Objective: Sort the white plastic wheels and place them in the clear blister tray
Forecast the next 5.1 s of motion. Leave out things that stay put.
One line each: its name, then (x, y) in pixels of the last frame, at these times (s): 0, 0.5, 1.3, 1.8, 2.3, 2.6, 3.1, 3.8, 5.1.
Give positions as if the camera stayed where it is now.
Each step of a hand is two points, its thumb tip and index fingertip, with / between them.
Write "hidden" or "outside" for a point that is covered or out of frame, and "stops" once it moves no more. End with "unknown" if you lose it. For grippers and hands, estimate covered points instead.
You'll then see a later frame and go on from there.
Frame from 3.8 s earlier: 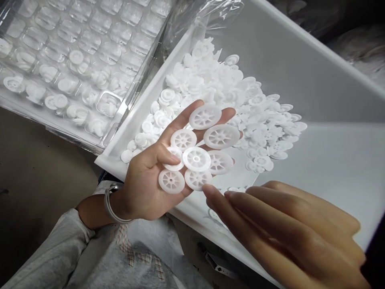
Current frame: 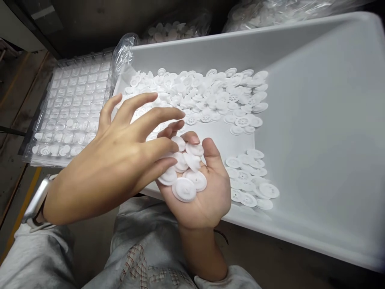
handful of white plastic wheels: (184, 167) (186, 170) (189, 172) (190, 175) (171, 166) (171, 173) (161, 169) (151, 171) (156, 172)
white plastic wheel: hidden hidden (181, 148) outside hidden hidden hidden hidden hidden
left hand: (173, 169)/(181, 160) (178, 163)/(178, 158) (184, 157)/(185, 153) (181, 3)/outside (153, 151)/(168, 147) (160, 147)/(173, 141) (150, 149)/(154, 135) (144, 151)/(147, 134) (151, 155)/(161, 133)
right hand: (212, 131)/(197, 143) (205, 132)/(197, 144) (199, 135)/(198, 144) (199, 139)/(198, 150) (188, 132)/(182, 144) (202, 131)/(192, 144) (214, 134)/(198, 147) (158, 170)/(161, 157) (188, 155)/(188, 159)

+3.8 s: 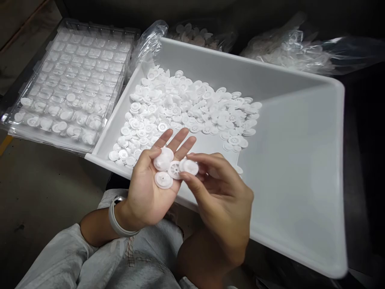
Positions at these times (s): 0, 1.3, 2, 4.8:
left hand: (165, 146)/(173, 130) (172, 152)/(184, 132) (179, 156)/(180, 134) (34, 57)/(42, 60)
right hand: (177, 168)/(183, 156) (210, 159)/(207, 163) (167, 190)/(168, 176) unknown

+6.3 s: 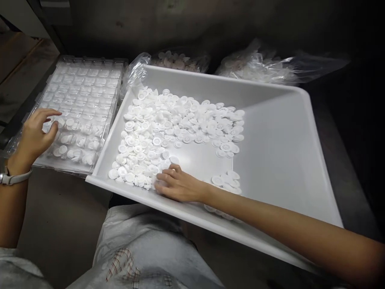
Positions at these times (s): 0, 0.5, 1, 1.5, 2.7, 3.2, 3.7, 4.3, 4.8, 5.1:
handful of white plastic wheels: hidden hidden (146, 162) (149, 153) (120, 151) (129, 159) (128, 158) (137, 162) (138, 158) (131, 156)
left hand: (58, 124)/(63, 111) (66, 132)/(75, 116) (80, 161)/(92, 146) (89, 178)/(101, 175) (115, 140)/(118, 139) (126, 141)/(132, 135) (120, 146)/(119, 139) (128, 150)/(127, 142) (126, 147)/(128, 134) (121, 145)/(123, 133)
right hand: (158, 188)/(155, 179) (140, 183)/(131, 164) (138, 170)/(134, 160) (136, 153)/(135, 142) (107, 156)/(107, 141) (121, 128)/(116, 136) (200, 156)/(196, 154) (213, 183)/(208, 181) (180, 176)/(173, 164) (147, 162)/(142, 150)

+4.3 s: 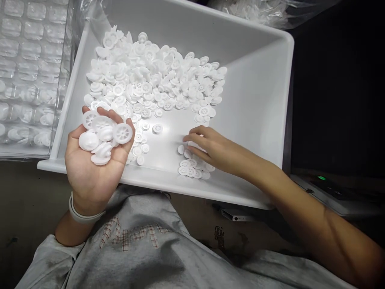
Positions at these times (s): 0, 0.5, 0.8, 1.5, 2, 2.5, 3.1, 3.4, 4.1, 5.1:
handful of white plastic wheels: (104, 136) (105, 130) (96, 129) (98, 127) (102, 129) (103, 132) (103, 131) (103, 131) (110, 133) (106, 130)
white plastic wheel: hidden hidden hidden hidden hidden (101, 106) (97, 94) (101, 93) (108, 94) hidden
left hand: (88, 121)/(82, 109) (86, 117)/(87, 99) (78, 115)/(79, 97) (79, 113)/(88, 92) (83, 114)/(94, 92) (89, 109)/(102, 89) (86, 109)/(105, 90) (89, 110)/(105, 88) (93, 114)/(109, 93) (93, 111)/(102, 88)
right hand: (190, 147)/(185, 146) (156, 145)/(147, 133) (115, 134)/(104, 118) (114, 129)/(108, 110) (117, 120)/(109, 88) (87, 96)/(94, 107) (91, 84)/(98, 92) (94, 77)/(101, 91) (108, 72)/(106, 90) unknown

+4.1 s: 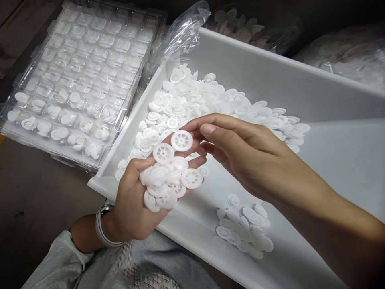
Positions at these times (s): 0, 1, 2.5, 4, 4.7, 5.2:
left hand: (159, 155)/(174, 131) (159, 151)/(175, 130) (166, 153)/(183, 135) (167, 152)/(188, 135) (165, 153)/(181, 133) (161, 153)/(184, 135)

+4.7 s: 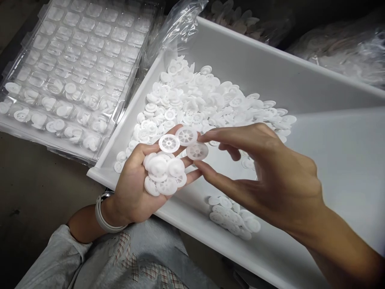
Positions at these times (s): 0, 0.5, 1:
right hand: (202, 160)/(203, 139) (190, 172)/(183, 167) unknown

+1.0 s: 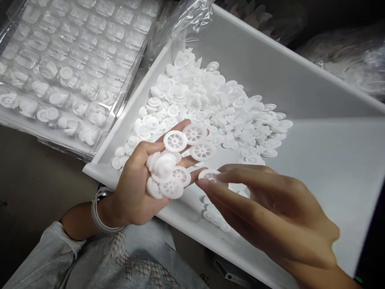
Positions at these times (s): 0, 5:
left hand: (169, 139)/(196, 117) (163, 136)/(185, 113)

